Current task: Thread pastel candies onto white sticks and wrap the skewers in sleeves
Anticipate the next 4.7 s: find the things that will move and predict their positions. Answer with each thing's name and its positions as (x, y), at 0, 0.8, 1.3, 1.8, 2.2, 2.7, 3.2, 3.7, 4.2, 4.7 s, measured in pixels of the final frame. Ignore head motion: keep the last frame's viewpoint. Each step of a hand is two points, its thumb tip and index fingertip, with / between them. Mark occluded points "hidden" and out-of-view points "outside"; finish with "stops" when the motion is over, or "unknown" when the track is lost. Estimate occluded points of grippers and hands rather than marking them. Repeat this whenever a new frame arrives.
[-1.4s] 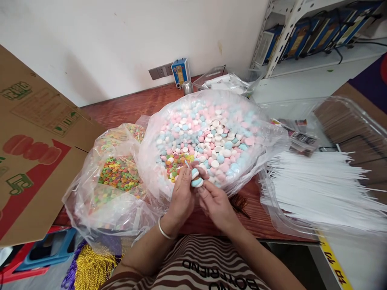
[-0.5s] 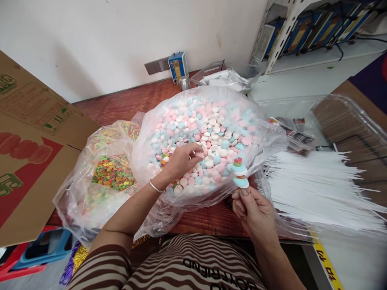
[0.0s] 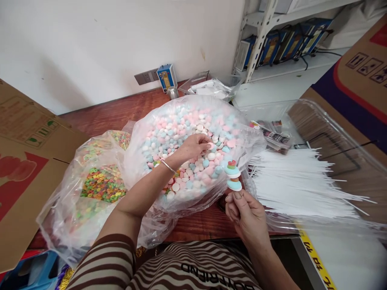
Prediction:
blue candy skewer: (233, 179) (230, 180) (227, 178) (226, 178) (225, 178) (209, 182) (203, 190) (200, 189) (188, 194) (185, 204)
pink and white macaron candy: hidden hidden hidden hidden hidden (198, 158) (192, 171) (192, 173) (181, 176) (174, 184)
left hand: (210, 146)/(210, 147) (201, 156)/(201, 152) (201, 156)/(203, 156) (201, 150)/(203, 147) (202, 154)/(204, 152) (199, 161)/(198, 152) (195, 174)/(197, 163) (191, 174)/(196, 168) (182, 165)/(188, 166) (174, 177)/(183, 182)
right hand: (234, 191)/(227, 201) (231, 192)/(224, 201) (228, 191)/(222, 199) (228, 190)/(221, 199) (227, 190)/(220, 199) (215, 197)/(212, 207) (209, 203)/(207, 213) (205, 202)/(203, 212) (196, 204)/(194, 209) (197, 218)/(193, 215)

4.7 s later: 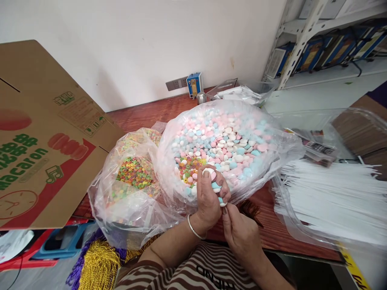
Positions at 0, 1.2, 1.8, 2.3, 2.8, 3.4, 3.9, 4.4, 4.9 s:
blue candy skewer: (218, 193) (210, 209) (182, 213) (150, 198) (148, 202) (146, 207) stops
white skewer stick: hidden hidden hidden hidden hidden hidden (239, 207) (237, 191) (235, 193)
pink and white macaron candy: (209, 174) (198, 188) (169, 194) (149, 193) stops
left hand: (209, 168)/(215, 175) (206, 187)/(205, 190) (175, 190)/(174, 190) (154, 197)/(148, 187) (155, 193)/(154, 183) (225, 198)/(232, 189) (245, 202)/(249, 214) (233, 199)/(239, 200) (225, 197)/(228, 195)
right hand: (225, 212)/(219, 209) (218, 220)/(214, 227) (191, 222)/(189, 228) (282, 221)/(272, 221) (308, 170)/(312, 178) (294, 204)/(280, 163) (241, 191)/(223, 178) (235, 195)/(219, 187) (234, 197)/(229, 179)

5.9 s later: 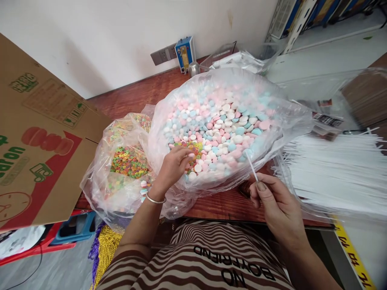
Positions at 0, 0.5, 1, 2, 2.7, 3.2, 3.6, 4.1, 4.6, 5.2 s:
white skewer stick: (253, 170) (248, 169) (240, 173) (219, 172) (217, 174) (222, 169) (212, 167) (207, 166) stops
pink and white macaron candy: hidden hidden (208, 151) (208, 157) (211, 164) (216, 161) (207, 160) (202, 159) stops
small gummy ring: hidden hidden hidden hidden hidden hidden (188, 145) (195, 154) hidden hidden
left hand: (195, 156)/(196, 155) (210, 147)/(207, 148) (211, 155)/(210, 150) (210, 161)/(210, 155) (214, 168)/(215, 163) (182, 146)/(187, 143) (189, 146)/(188, 145) (199, 157)/(197, 150) (182, 144)/(188, 144) (198, 152)/(196, 148)
right hand: (257, 185)/(251, 177) (255, 182)/(247, 177) (245, 186)/(237, 170) (228, 188)/(217, 172) (220, 185)/(211, 168) (225, 178)/(218, 168) (216, 176)/(209, 168) (210, 174)/(203, 168) (213, 172)/(209, 173) (210, 171)/(208, 177)

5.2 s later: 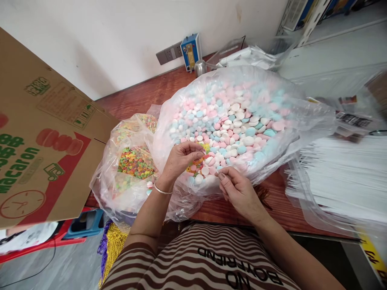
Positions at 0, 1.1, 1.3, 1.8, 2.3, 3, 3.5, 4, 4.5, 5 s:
white skewer stick: (216, 170) (216, 174) (227, 168) (257, 166) (259, 168) (260, 168) (243, 170) (241, 171) (239, 171) (234, 171)
pink and white macaron candy: (210, 161) (218, 177) (230, 171) (258, 166) (259, 168) (260, 167) (243, 170) (241, 171) (239, 170) (234, 169)
pink and white macaron candy: hidden hidden hidden hidden hidden hidden (230, 141) (227, 147) (227, 149) (227, 152)
small gummy ring: hidden hidden (225, 166) (255, 160) (257, 162) (257, 162) (240, 164) (237, 165) (236, 165) hidden
small gummy ring: (204, 154) (220, 162) (224, 163) (254, 157) (255, 160) (256, 160) (238, 162) (236, 163) (235, 162) hidden
left hand: (206, 154)/(203, 150) (211, 164)/(224, 176) (202, 149)/(212, 143) (221, 133)/(224, 133) (209, 137)/(211, 130) (233, 141)/(229, 145) (232, 146)/(229, 138) (234, 153)/(229, 144) (233, 155)/(229, 147) (229, 158)/(230, 152)
right hand: (219, 174)/(216, 180) (219, 183)/(218, 184) (232, 180)/(226, 179) (259, 174)/(251, 176) (261, 177)/(254, 179) (262, 177)/(256, 180) (248, 179)/(244, 188) (244, 179)/(244, 191) (243, 179)/(242, 190) (238, 178)/(234, 187)

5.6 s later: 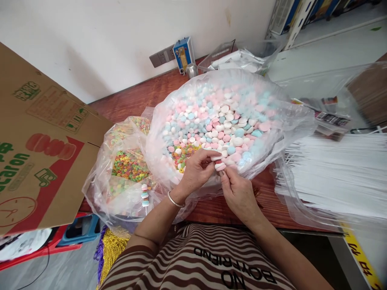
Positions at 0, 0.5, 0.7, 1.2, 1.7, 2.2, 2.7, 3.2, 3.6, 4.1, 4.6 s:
white skewer stick: (221, 168) (221, 169) (211, 170) (204, 171) (208, 170) (204, 173) (201, 170) (201, 173) (215, 170) (257, 162) (253, 164)
pink and white macaron candy: (221, 167) (221, 168) (210, 169) (204, 170) (208, 169) (204, 172) (202, 170) (201, 173) (215, 169) (257, 161) (253, 163)
pink and white macaron candy: (216, 158) (216, 158) (204, 161) (198, 162) (201, 159) (197, 163) (195, 161) (196, 162) (208, 157) (252, 147) (248, 149)
small gummy ring: hidden hidden hidden hidden hidden hidden (199, 166) (217, 163) (233, 160) (255, 155) (251, 156)
small gummy ring: hidden hidden hidden hidden hidden hidden (198, 164) (216, 160) (232, 157) (254, 152) (250, 154)
small gummy ring: hidden hidden (185, 149) (195, 156) hidden hidden hidden hidden (204, 151) (251, 140) (246, 141)
small gummy ring: hidden hidden hidden hidden hidden (192, 154) (195, 153) (199, 151) (202, 149) (250, 137) (244, 138)
left hand: (215, 162)/(219, 154) (183, 151)/(186, 153) (187, 151)/(184, 152) (195, 158)/(196, 156) (183, 157)/(186, 157) (193, 157)/(192, 154) (195, 149)/(196, 152) (189, 150)/(196, 158) (187, 135)/(198, 135) (212, 136)/(213, 135) (218, 137)/(221, 135)
right hand: (222, 173)/(221, 181) (221, 175)/(223, 185) (213, 177)/(215, 187) (207, 176)/(212, 187) (210, 176)/(215, 187) (208, 179)/(210, 189) (205, 177)/(203, 182) (208, 183)/(206, 189) (220, 180)/(215, 185) (259, 174)/(250, 177) (256, 176)/(249, 179)

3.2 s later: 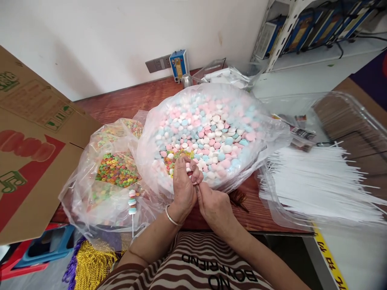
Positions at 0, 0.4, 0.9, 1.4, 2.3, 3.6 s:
white skewer stick: (193, 178) (207, 175) (245, 168) (242, 170) (232, 172) (213, 177)
pink and white macaron candy: (193, 178) (207, 174) (246, 167) (244, 169) (233, 171) (213, 177)
pink and white macaron candy: (189, 168) (200, 163) (242, 153) (239, 155) (228, 158) (206, 166)
pink and white macaron candy: hidden hidden hidden hidden (209, 139) (201, 157)
small gummy ring: (209, 168) (223, 166) (243, 162) (239, 163) hidden hidden
small gummy ring: (208, 166) (222, 163) (242, 159) (239, 161) hidden hidden
small gummy ring: hidden (197, 157) (239, 148) (235, 149) hidden hidden
small gummy ring: (192, 156) (195, 155) (238, 145) (234, 146) hidden hidden
left hand: (183, 155)/(189, 163) (181, 141)/(192, 141) (204, 143)/(205, 142) (210, 144)/(213, 142) (209, 142)/(208, 135) (203, 162)/(204, 155)
right hand: (199, 188)/(198, 194) (211, 185)/(207, 190) (246, 180)/(239, 183) (244, 181)/(237, 184) (236, 184)/(231, 180) (218, 187)/(215, 188)

